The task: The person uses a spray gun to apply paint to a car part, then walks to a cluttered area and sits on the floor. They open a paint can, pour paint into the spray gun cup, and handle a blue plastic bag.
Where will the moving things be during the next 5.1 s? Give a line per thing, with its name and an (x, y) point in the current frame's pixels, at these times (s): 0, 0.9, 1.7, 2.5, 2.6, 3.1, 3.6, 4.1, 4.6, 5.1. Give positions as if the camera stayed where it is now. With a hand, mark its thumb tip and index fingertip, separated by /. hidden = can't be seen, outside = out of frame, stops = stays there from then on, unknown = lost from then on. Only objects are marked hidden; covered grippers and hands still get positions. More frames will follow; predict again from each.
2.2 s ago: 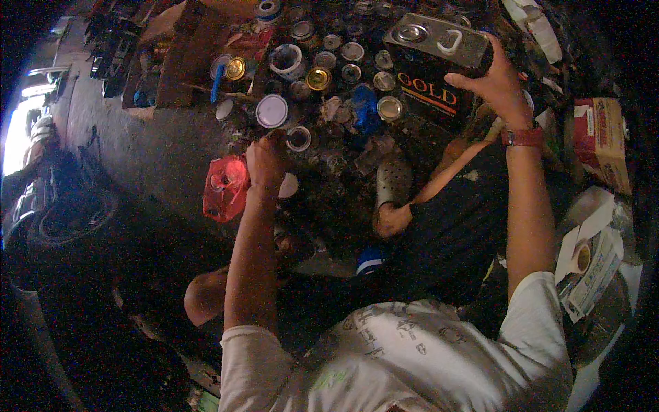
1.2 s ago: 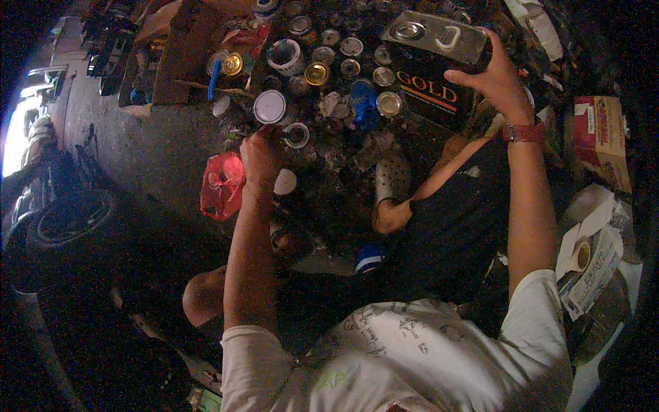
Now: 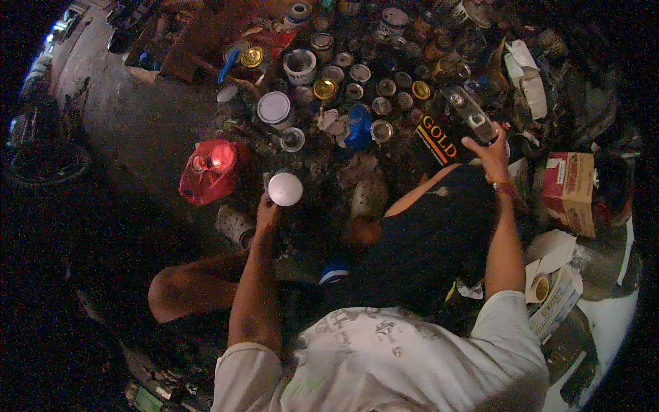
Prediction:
black GOLD metal can: (453, 129) (449, 145) (449, 145) (449, 145) (449, 145) (449, 145) (438, 89) (374, 111) (380, 115) (434, 104)
spray gun with metal cup: (279, 194) (309, 153) (311, 173) (321, 171) (322, 168) (316, 146) (319, 135) (308, 134) (309, 135) (326, 136)
round spray gun cup lid: (285, 188) (335, 140) (408, 105) (380, 127) stops
left hand: (278, 197)/(273, 189) (320, 188)/(286, 146) (307, 196)/(298, 168) (323, 198)/(307, 175) (324, 198)/(307, 176) (316, 181)/(303, 162) (319, 165)/(299, 151) (311, 166)/(285, 147) (309, 167)/(284, 145) (320, 168)/(309, 147)
right hand: (461, 139)/(491, 122) (384, 169)/(392, 118) (390, 103)/(414, 96) (404, 92)/(437, 87) (460, 92)/(491, 80) (470, 155)/(494, 155) (456, 98)/(460, 48) (379, 117)/(355, 65) (386, 121)/(363, 70) (454, 118)/(468, 77)

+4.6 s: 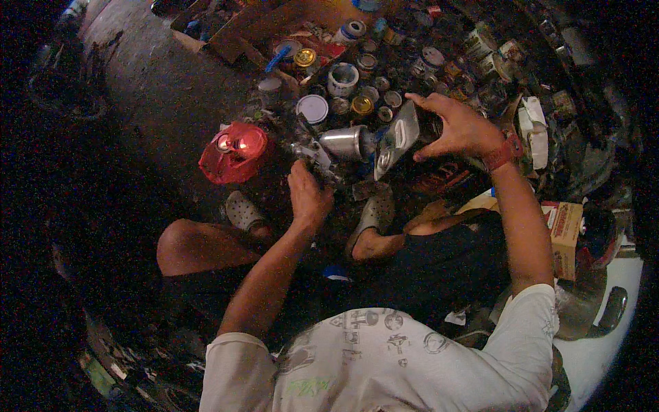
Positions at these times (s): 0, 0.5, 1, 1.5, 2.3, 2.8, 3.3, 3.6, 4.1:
black GOLD metal can: (422, 151) (479, 148) (472, 165) (454, 174) (454, 174) (454, 174) hidden hidden hidden
spray gun with metal cup: (332, 150) (349, 154) (341, 153) (307, 136) (306, 125) (302, 122) (333, 167) (337, 174) (344, 179)
left hand: (327, 186)/(303, 158) (338, 189)/(329, 163) (329, 190)/(322, 169) (316, 171)/(310, 164) (310, 155)/(304, 155) (304, 162)/(297, 161) (322, 195)/(315, 174) (322, 196)/(316, 174) (324, 200)/(320, 178)
right hand: (424, 156)/(408, 93) (490, 161)/(510, 119) (475, 179)/(502, 172) (469, 189)/(490, 185) (516, 166)/(520, 153) (400, 103)/(407, 82) (404, 113)/(413, 93) (397, 111)/(407, 93) (396, 117)/(404, 98)

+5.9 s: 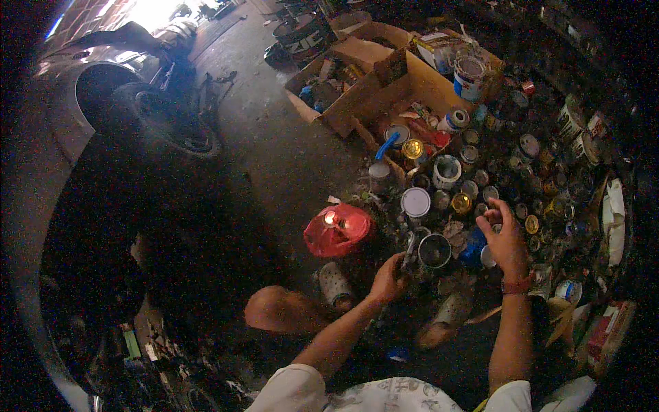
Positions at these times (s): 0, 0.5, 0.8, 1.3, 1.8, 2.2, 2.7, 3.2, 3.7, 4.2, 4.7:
spray gun with metal cup: (427, 252) (410, 227) (427, 253) (430, 254) (430, 249) (431, 247) (427, 243) (429, 236) (421, 232) (404, 225) (419, 211)
left hand: (409, 279)/(408, 258) (391, 250)/(389, 228) (406, 272)/(403, 252) (410, 273)/(405, 252) (407, 269)/(405, 246) (411, 267)/(407, 246) (403, 267)/(405, 242) (409, 261)/(405, 239) (407, 258)/(403, 239) (408, 257)/(401, 248) (430, 244)/(427, 232)
right hand: (482, 222)/(493, 201) (464, 190)/(476, 172) (488, 221)/(500, 200) (490, 220)/(501, 201) (491, 218)/(501, 198) (492, 218)/(503, 197) (489, 214)/(500, 192) (486, 214)/(499, 191) (488, 210)/(499, 187) (493, 197)/(504, 173) (503, 179)/(511, 153)

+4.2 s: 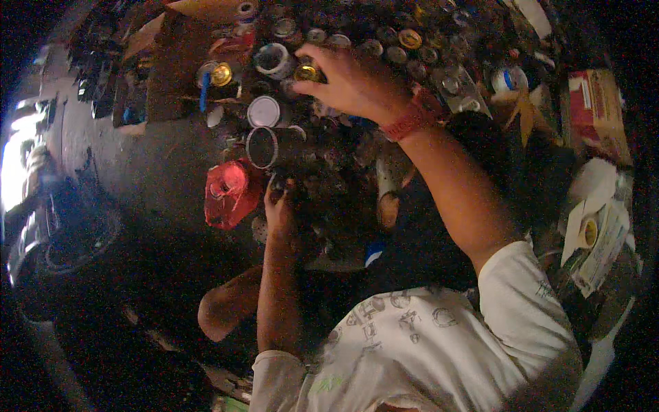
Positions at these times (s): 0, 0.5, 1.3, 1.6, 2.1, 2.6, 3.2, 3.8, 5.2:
spray gun with metal cup: (275, 154) (268, 138) (262, 144) (261, 143) (261, 147) (260, 148) (264, 146) (299, 144) (310, 130)
left hand: (293, 180)/(289, 174) (300, 159)/(297, 148) (281, 166)/(278, 158) (280, 164)/(280, 159) (277, 160)/(283, 157) (275, 159)/(281, 159) (278, 159)/(284, 157) (301, 162)/(290, 158) (307, 148)/(296, 146)
right hand: (295, 86)/(301, 52) (299, 60)/(299, 27) (288, 61)/(293, 31) (289, 60)/(296, 32) (288, 62)/(282, 24) (285, 58)/(284, 22) (292, 56)/(297, 25) (302, 58)/(301, 26) (315, 56)/(308, 28)

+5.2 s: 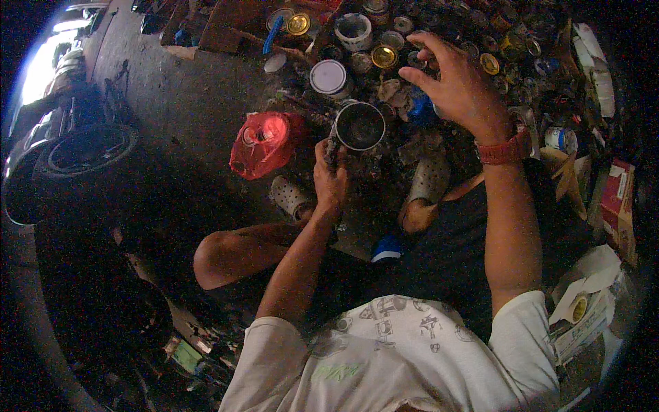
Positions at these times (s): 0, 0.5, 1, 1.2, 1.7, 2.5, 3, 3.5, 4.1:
spray gun with metal cup: (353, 132) (355, 130) (358, 129) (358, 130) (350, 129) (280, 133) (268, 139) (286, 143) (341, 134)
left hand: (342, 148)/(332, 139) (345, 146)/(333, 137) (348, 146)/(336, 136) (348, 146)/(336, 137) (344, 147)/(335, 139) (289, 174)/(283, 160) (292, 165)/(264, 144) (295, 171)/(270, 155) (341, 159)/(319, 151)
right hand: (404, 71)/(413, 37) (409, 69)/(416, 35) (412, 69)/(419, 34) (413, 68)/(420, 34) (412, 69)/(421, 35) (320, 79)/(338, 33) (306, 81)/(320, 34) (326, 82)/(329, 43) (321, 98)/(322, 80)

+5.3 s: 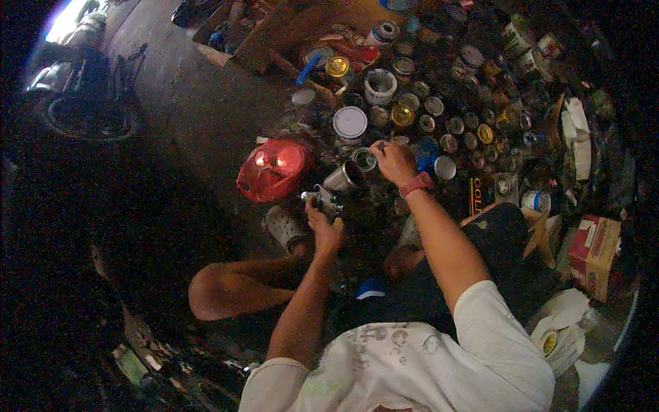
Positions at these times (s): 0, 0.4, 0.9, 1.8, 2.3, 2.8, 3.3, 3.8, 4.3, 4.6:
spray gun with metal cup: (335, 186) (333, 181) (362, 189) (370, 187) (346, 197) (327, 212) (363, 235) (351, 239) (339, 248) (350, 250)
thin stirring tool: (374, 151) (375, 157) (401, 172) (404, 182) (389, 188) (383, 180) (384, 182) (380, 181) (379, 186) (378, 195)
left hand: (336, 218)/(310, 196) (341, 218)/(316, 193) (359, 225)/(340, 199) (377, 202)/(380, 216) (355, 216)/(355, 223) (340, 223)/(335, 223) (357, 242)/(345, 225) (346, 253)/(328, 234) (340, 264)/(316, 246) (353, 274)/(325, 248)
right hand: (370, 148)/(370, 146) (369, 156)/(369, 154) (398, 171)/(395, 169) (404, 182)/(402, 180) (389, 189)/(389, 185) (378, 181)/(377, 179) (380, 180)/(381, 179) (380, 182)/(375, 179) (382, 191)/(374, 191) (383, 197)/(373, 191)

